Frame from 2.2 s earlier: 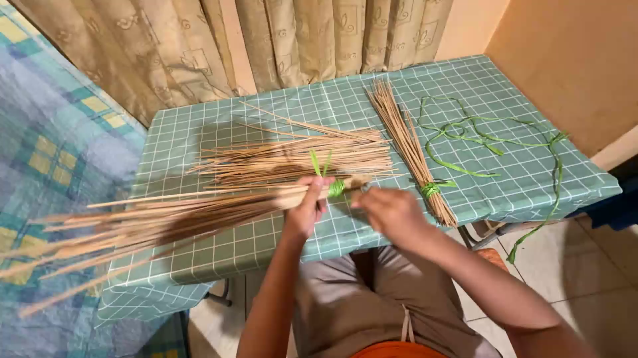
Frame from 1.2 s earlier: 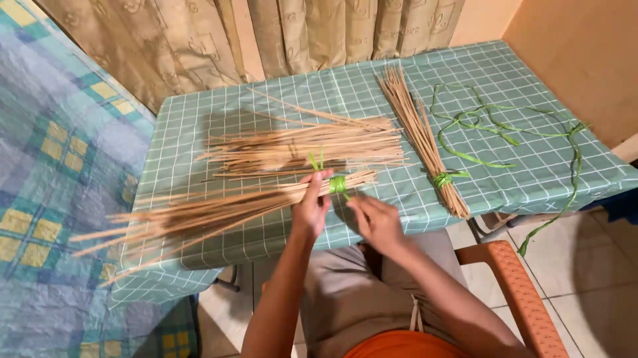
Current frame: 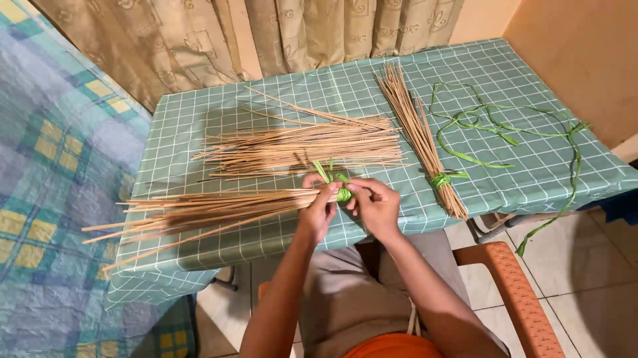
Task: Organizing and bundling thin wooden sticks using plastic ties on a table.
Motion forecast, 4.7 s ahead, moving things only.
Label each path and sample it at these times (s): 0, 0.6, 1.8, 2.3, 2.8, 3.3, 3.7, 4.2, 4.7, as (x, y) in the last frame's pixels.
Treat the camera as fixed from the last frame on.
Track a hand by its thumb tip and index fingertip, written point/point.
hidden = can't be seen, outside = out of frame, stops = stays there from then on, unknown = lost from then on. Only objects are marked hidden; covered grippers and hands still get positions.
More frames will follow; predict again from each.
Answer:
left hand: (333, 183)/(324, 180) (334, 189)/(333, 183) (342, 189)/(343, 190) (340, 190)/(339, 191) (350, 192)/(346, 193) (353, 194)/(352, 199) (348, 192)/(348, 193) (325, 178)/(325, 182) (316, 179)/(317, 183)
right hand: (352, 185)/(350, 183) (346, 192)/(344, 189) (346, 200)/(342, 196) (349, 198)/(350, 185) (354, 194)/(348, 185) (355, 197)/(349, 186) (355, 201)/(359, 198) (349, 199)/(350, 204) (341, 207)/(348, 216)

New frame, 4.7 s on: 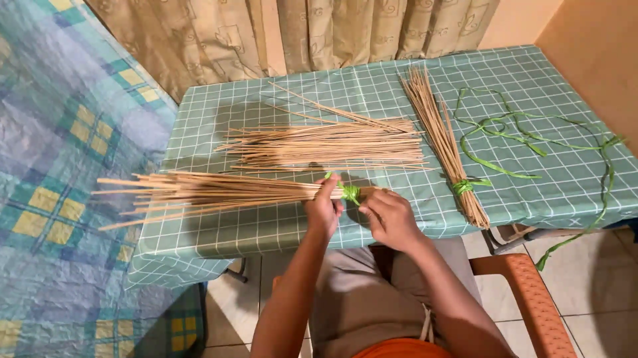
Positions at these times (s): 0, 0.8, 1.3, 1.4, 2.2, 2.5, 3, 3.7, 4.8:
stick bundle with green tie: (249, 190) (295, 143) (425, 102) (430, 111) (436, 126) (424, 134) stops
green plastic tie: (350, 193) (371, 197) (451, 170) (453, 173) (451, 177) stops
untied handful of thin wooden sticks: hidden hidden hidden hidden hidden hidden (323, 145) (336, 123) (335, 121)
left hand: (335, 176)/(336, 181) (345, 182)/(353, 177) (347, 181)/(352, 179) (344, 181)/(351, 178) (343, 181)/(350, 178) (339, 181)/(347, 177) (339, 175)/(349, 171) (360, 165)/(370, 166) (341, 148)/(361, 153)
right hand: (361, 205)/(367, 215) (366, 205)/(362, 189) (440, 178)/(446, 158) (445, 180)/(449, 160) (455, 172)/(459, 163) (399, 164)/(382, 147) (386, 162)/(380, 150) (379, 191)/(370, 175) (378, 222)/(383, 203)

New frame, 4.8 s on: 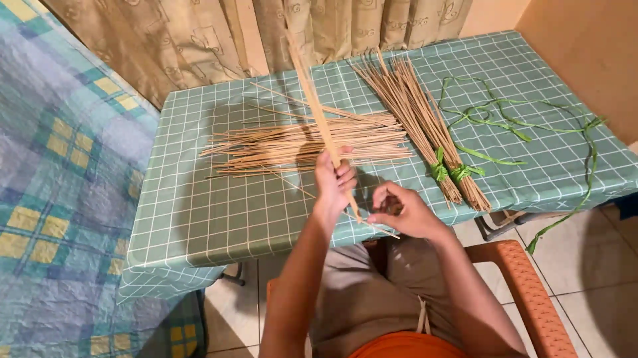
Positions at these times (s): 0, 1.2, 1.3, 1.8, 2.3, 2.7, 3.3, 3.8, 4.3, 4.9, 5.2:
untied handful of thin wooden sticks: (320, 119) (319, 137) (328, 135) (301, 137) (302, 142) (303, 141) (327, 133) (340, 118) (335, 118) (327, 117) (325, 120)
left hand: (328, 147)/(349, 150) (327, 173)/(352, 175) (339, 173)/(357, 178) (329, 174)/(340, 183) (316, 173)/(337, 177) (321, 173)/(336, 176) (332, 172)/(351, 178) (340, 170)/(356, 167) (335, 168)/(352, 164) (329, 169)/(345, 160) (332, 168)/(345, 162)
right hand: (369, 218)/(373, 200) (375, 191)/(370, 193) (366, 198)/(360, 197) (350, 250)/(359, 240) (356, 244)/(360, 229) (354, 249)/(357, 228) (405, 183)/(399, 176) (395, 182)/(383, 156) (402, 172)/(394, 162) (408, 183)/(401, 188) (382, 196)/(374, 195)

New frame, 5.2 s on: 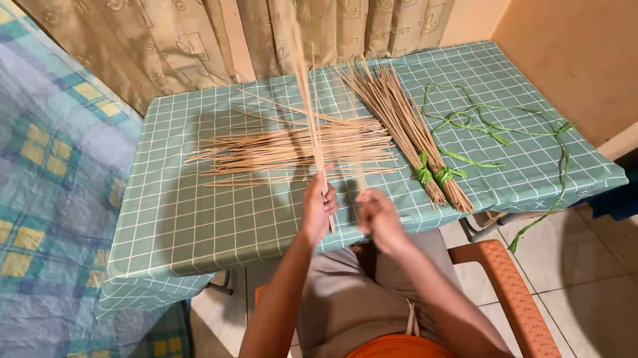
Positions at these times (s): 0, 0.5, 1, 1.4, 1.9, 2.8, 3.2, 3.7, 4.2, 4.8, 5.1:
untied handful of thin wooden sticks: (312, 124) (317, 131) (313, 138) (316, 136) (318, 146) (314, 142) (310, 139) (304, 131) (292, 135) (320, 136) (309, 134)
left hand: (320, 172)/(333, 166) (333, 179)/(341, 195) (321, 176)/(335, 189) (324, 176)/(335, 190) (327, 175)/(337, 187) (314, 174)/(334, 189) (311, 173)/(331, 186) (312, 173)/(330, 183) (321, 178)/(327, 187) (323, 175)/(337, 187) (312, 175)/(332, 185)
right hand: (369, 198)/(362, 198) (342, 227)/(345, 231) (339, 265)/(345, 249) (335, 251)/(349, 242) (333, 259)/(348, 243) (364, 176)/(360, 170) (378, 188)/(374, 170) (373, 204)/(364, 177) (345, 209)/(336, 207) (361, 204)/(361, 204) (391, 191)/(389, 189)

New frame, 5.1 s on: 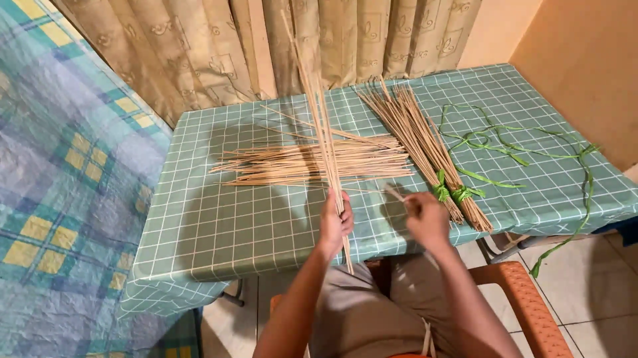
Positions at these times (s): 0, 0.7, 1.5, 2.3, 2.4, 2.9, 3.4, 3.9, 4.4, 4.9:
untied handful of thin wooden sticks: (327, 149) (302, 155) (333, 156) (329, 150) (328, 147) (323, 152) (302, 151) (304, 154) (316, 165) (324, 166)
left hand: (329, 188)/(348, 199) (316, 185)/(335, 202) (331, 191)/(353, 208) (333, 189)/(352, 187) (333, 188)/(350, 186) (324, 188)/(350, 191) (324, 186)/(335, 201) (322, 187)/(336, 200) (327, 190)/(341, 204) (337, 193)/(350, 209)
right hand: (405, 208)/(404, 206) (352, 265)/(356, 258) (357, 247)/(361, 246) (403, 227)/(392, 197) (411, 223)/(395, 199) (387, 214)/(378, 207) (348, 248)/(347, 229) (359, 265)/(362, 248) (362, 280)/(366, 262) (362, 265)/(380, 248)

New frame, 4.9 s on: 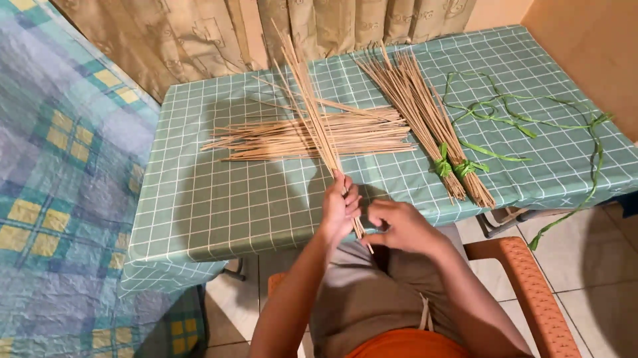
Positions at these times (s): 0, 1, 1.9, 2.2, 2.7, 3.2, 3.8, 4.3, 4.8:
untied handful of thin wooden sticks: (321, 141) (319, 140) (331, 117) (338, 115) (328, 115) (328, 114) (316, 115) (320, 113) (343, 112)
left hand: (335, 169)/(348, 186) (333, 169)/(347, 186) (335, 165)/(351, 159) (337, 168)/(337, 152) (329, 168)/(328, 151) (333, 170)/(331, 151) (340, 165)/(345, 180) (312, 139)/(344, 150) (333, 153)/(356, 174)
right hand: (361, 243)/(380, 226) (369, 270)/(359, 228) (398, 167)/(383, 137) (385, 166)/(379, 150) (400, 179)/(397, 159) (395, 183)/(390, 173) (348, 212)/(347, 205) (370, 233)/(374, 211) (374, 191)/(379, 188)

